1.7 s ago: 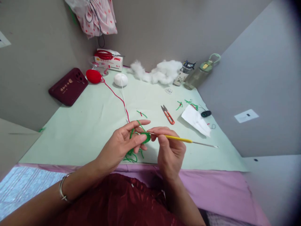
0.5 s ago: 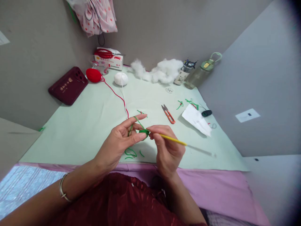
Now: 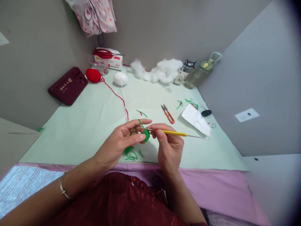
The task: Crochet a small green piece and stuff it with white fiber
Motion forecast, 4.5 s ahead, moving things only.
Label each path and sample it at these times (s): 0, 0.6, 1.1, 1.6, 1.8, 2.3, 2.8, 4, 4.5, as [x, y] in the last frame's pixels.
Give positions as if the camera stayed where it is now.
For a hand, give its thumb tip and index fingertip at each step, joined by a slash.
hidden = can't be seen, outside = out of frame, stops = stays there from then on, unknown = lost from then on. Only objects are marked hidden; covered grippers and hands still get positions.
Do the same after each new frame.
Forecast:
yellow-handled crochet hook: [175, 133] [180, 130] [163, 166] [184, 136] [178, 137] [176, 127] [176, 132] [178, 135] [182, 135]
small green crochet piece with yarn: [145, 136] [143, 134] [141, 131] [142, 134] [146, 137] [144, 138] [146, 137] [145, 137] [141, 133]
right hand: [158, 129]/[153, 129] [164, 129]/[157, 131] [148, 141]/[140, 137] [167, 133]/[158, 133] [160, 132]/[154, 131] [168, 126]/[161, 130] [161, 130]/[155, 130] [160, 130]/[155, 131] [163, 131]/[155, 129]

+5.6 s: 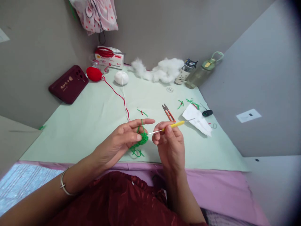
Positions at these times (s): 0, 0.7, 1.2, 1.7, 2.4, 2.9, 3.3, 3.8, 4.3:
yellow-handled crochet hook: [175, 125] [179, 127] [178, 149] [159, 162] [178, 127] [182, 146] [157, 170] [180, 137] [180, 130]
left hand: [145, 136]/[153, 122] [148, 137]/[150, 122] [147, 132]/[151, 121] [149, 132]/[153, 122] [150, 138]/[151, 123] [145, 136]/[150, 124] [151, 135]/[151, 119] [152, 136]/[151, 116] [151, 138]/[153, 121]
right hand: [166, 125]/[159, 130] [168, 127]/[160, 131] [158, 138]/[151, 133] [150, 139]/[144, 134] [166, 127]/[159, 130] [159, 139]/[151, 137] [149, 143]/[143, 140] [161, 134]/[153, 133] [167, 129]/[161, 132]

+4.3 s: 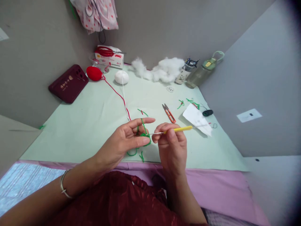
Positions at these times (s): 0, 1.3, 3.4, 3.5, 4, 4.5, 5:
yellow-handled crochet hook: [180, 129] [174, 159] hidden [186, 142] [169, 157] [176, 128] [180, 131]
small green crochet piece with yarn: [146, 139] [141, 133] [146, 133] [143, 133] [143, 138] [146, 138] [142, 136]
left hand: [151, 138]/[154, 121] [144, 136]/[145, 116] [147, 132]/[148, 119] [146, 131]/[149, 120] [146, 131]/[150, 122] [147, 139]/[151, 124] [144, 140]/[150, 125]
right hand: [167, 129]/[161, 131] [151, 143]/[145, 140] unknown

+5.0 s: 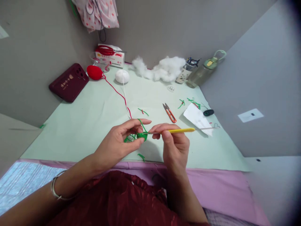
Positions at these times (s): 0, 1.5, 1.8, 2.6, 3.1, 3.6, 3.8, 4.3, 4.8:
yellow-handled crochet hook: [181, 131] [179, 125] [182, 134] [183, 131] [154, 167] [179, 137] [156, 161] [187, 130] [187, 133]
left hand: [144, 139]/[150, 124] [148, 136]/[155, 123] [150, 137]/[154, 124] [148, 138]/[150, 116] [148, 137]/[148, 117] [148, 135]/[151, 120] [147, 132]/[150, 120] [146, 132]/[149, 126] [147, 133]/[147, 130]
right hand: [163, 130]/[156, 132] [170, 125]/[163, 129] [162, 130]/[156, 129] [167, 131]/[158, 133] [147, 142]/[140, 138] [159, 133]/[152, 130] [149, 139]/[144, 133] [172, 128]/[165, 129] [169, 129]/[162, 130]

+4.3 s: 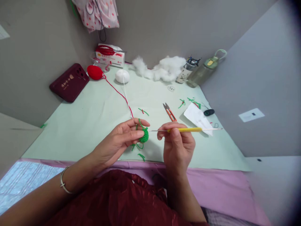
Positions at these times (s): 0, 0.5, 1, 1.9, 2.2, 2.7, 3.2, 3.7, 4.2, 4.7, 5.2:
yellow-handled crochet hook: [187, 130] [187, 132] [179, 143] [152, 170] [180, 133] [185, 132] [178, 127] [182, 132] [172, 156] [187, 141] [157, 161]
left hand: [146, 132]/[149, 126] [147, 133]/[146, 130] [149, 136]/[151, 116] [148, 133]/[148, 117] [148, 135]/[152, 121] [147, 130]/[151, 121] [147, 137]/[151, 122] [146, 136]/[150, 123] [142, 134]/[148, 123] [146, 132]/[150, 121] [148, 131]/[149, 118]
right hand: [171, 127]/[165, 128] [169, 128]/[162, 129] [158, 136]/[151, 133] [148, 143]/[140, 138] [165, 130]/[157, 130] [165, 130]/[158, 128] [165, 127]/[158, 129] [164, 131]/[156, 131] [150, 141]/[143, 138] [164, 136]/[157, 133] [146, 139]/[142, 133]

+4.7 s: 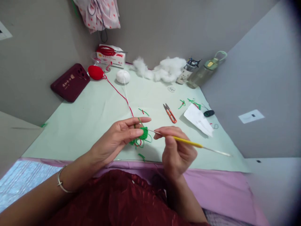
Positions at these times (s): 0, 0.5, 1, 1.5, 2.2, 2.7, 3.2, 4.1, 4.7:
yellow-handled crochet hook: [188, 142] [158, 161] [175, 138] [178, 130] [180, 148] [184, 145] [178, 146] [180, 134] [193, 142]
small green crochet piece with yarn: [143, 133] [143, 133] [145, 137] [145, 138] [140, 134] [141, 133] [141, 132] [144, 134] [148, 156]
left hand: [147, 132]/[151, 121] [150, 131]/[150, 118] [149, 133]/[153, 124] [150, 141]/[153, 124] [142, 136]/[150, 123] [145, 136]/[149, 123] [142, 134]/[149, 121] [148, 134]/[151, 120] [152, 156]/[162, 140]
right hand: [165, 136]/[158, 133] [147, 139]/[143, 133] [157, 131]/[151, 130] [164, 129]/[157, 132] [157, 141]/[150, 141] [160, 138]/[153, 135] [156, 138]/[149, 135] [164, 131]/[158, 132] [185, 140]/[174, 142]

